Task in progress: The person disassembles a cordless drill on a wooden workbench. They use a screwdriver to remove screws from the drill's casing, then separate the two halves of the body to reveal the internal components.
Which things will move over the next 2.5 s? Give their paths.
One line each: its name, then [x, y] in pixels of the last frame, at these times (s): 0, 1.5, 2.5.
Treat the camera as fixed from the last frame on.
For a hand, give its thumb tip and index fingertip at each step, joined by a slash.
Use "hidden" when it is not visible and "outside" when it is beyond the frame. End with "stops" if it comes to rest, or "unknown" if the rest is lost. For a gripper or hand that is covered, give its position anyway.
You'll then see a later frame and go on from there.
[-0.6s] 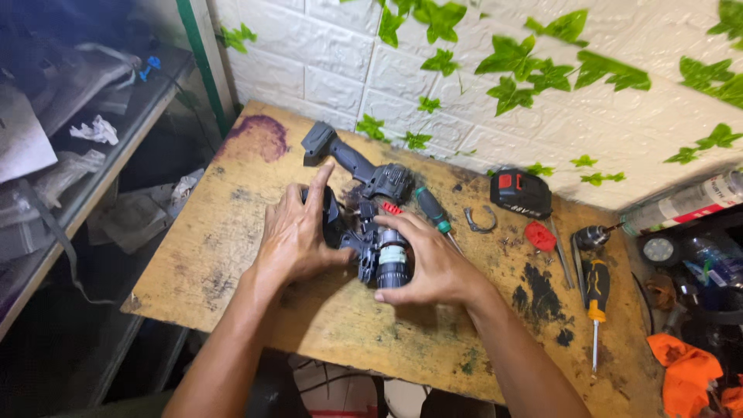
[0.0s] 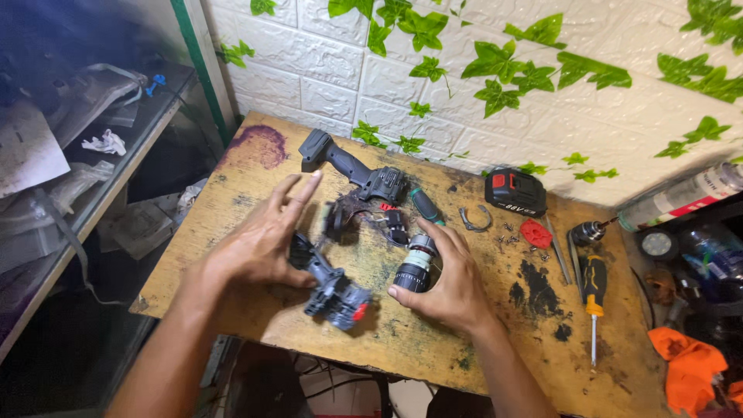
gray drill casing half with red switch: [323, 279] [295, 230] [295, 230]
cylindrical drill motor and gearbox assembly: [416, 264] [413, 286] [409, 268]
left hand: [310, 292]/[317, 170] [344, 266]/[324, 216] [423, 261]/[416, 229]
right hand: [393, 298]/[420, 221] [384, 291]/[432, 250] [400, 293]/[423, 263]

